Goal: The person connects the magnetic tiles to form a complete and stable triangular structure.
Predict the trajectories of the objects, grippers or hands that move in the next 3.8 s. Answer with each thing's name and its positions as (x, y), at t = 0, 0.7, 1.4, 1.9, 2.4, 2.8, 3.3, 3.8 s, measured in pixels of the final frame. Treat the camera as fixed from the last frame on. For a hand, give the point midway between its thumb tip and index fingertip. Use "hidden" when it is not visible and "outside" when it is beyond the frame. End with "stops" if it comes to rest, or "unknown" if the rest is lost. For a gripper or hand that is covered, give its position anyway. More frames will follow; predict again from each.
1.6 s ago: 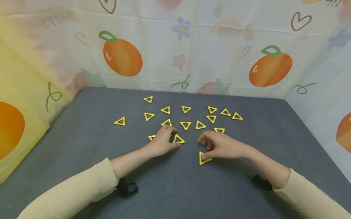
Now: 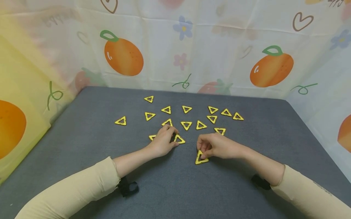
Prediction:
yellow and red triangular magnetic tile: (201, 158) (182, 154) stops
yellow and red triangular magnetic tile: (179, 140) (179, 140) (179, 140) (179, 140) (177, 140) (176, 139) (172, 142) (172, 151)
left hand: (176, 138) (175, 138) (176, 139) (175, 138) (175, 138) (174, 137) (170, 140) (171, 149)
right hand: (196, 154) (179, 150) (178, 152) (177, 152) (180, 156) stops

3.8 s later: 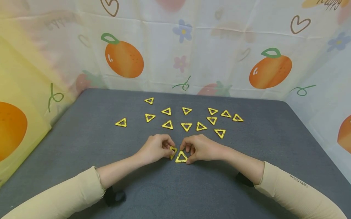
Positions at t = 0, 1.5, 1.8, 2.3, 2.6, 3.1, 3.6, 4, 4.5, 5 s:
left hand: (171, 151) (177, 156) stops
right hand: (180, 157) (182, 157) (182, 155) (197, 135) (211, 127) (220, 129) (217, 131) (218, 133) (217, 133) (212, 131)

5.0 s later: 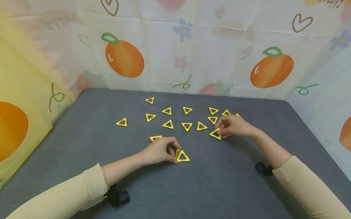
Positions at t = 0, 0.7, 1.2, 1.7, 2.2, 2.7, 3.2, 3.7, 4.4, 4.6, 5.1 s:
yellow and red triangular magnetic tile: (216, 134) (201, 140) (194, 146) (191, 150) (189, 151) (188, 152) stops
right hand: (213, 131) (199, 137) (191, 144) (188, 147) (187, 149) (185, 152) (183, 153) stops

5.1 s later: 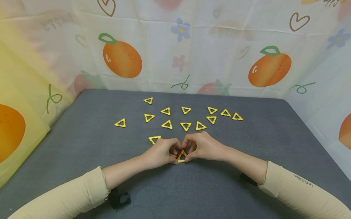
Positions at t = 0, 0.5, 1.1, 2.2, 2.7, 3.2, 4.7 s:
yellow and red triangular magnetic tile: (237, 117) (237, 117) (237, 117) (236, 117) (237, 117) (237, 116) (225, 113)
right hand: (180, 154) (190, 138) (227, 107) (231, 114) (230, 115) (232, 116) (223, 114)

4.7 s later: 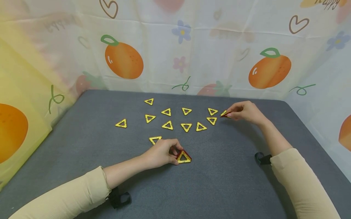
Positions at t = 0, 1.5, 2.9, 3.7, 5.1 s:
yellow and red triangular magnetic tile: (225, 114) (187, 146) (182, 157) stops
right hand: (223, 115) (186, 144) (183, 158) stops

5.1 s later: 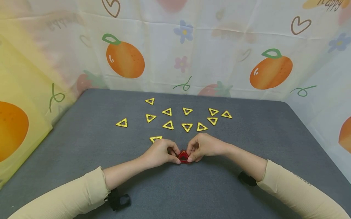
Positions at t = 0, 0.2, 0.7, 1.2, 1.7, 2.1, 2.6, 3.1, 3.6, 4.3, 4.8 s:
yellow and red triangular magnetic tile: (184, 160) (184, 160) (185, 157) (191, 148) (209, 135) (226, 132) (239, 128) stops
yellow and red triangular magnetic tile: (180, 156) (180, 156) (182, 153) (188, 144) (206, 131) (224, 128) (237, 124) stops
yellow and red triangular magnetic tile: (186, 155) (186, 154) (187, 152) (193, 143) (212, 130) (229, 127) (241, 123) stops
yellow and red triangular magnetic tile: (184, 157) (184, 157) (185, 154) (191, 145) (209, 133) (227, 130) (239, 126) stops
left hand: (177, 159) (177, 159) (178, 157) (185, 147) (202, 134) (220, 131) (235, 129) (236, 129) (236, 130) (235, 129) (228, 125)
right hand: (185, 158) (185, 159) (186, 156) (192, 146) (210, 135) (228, 131) (240, 127) (240, 127) (240, 127) (239, 127) (236, 119)

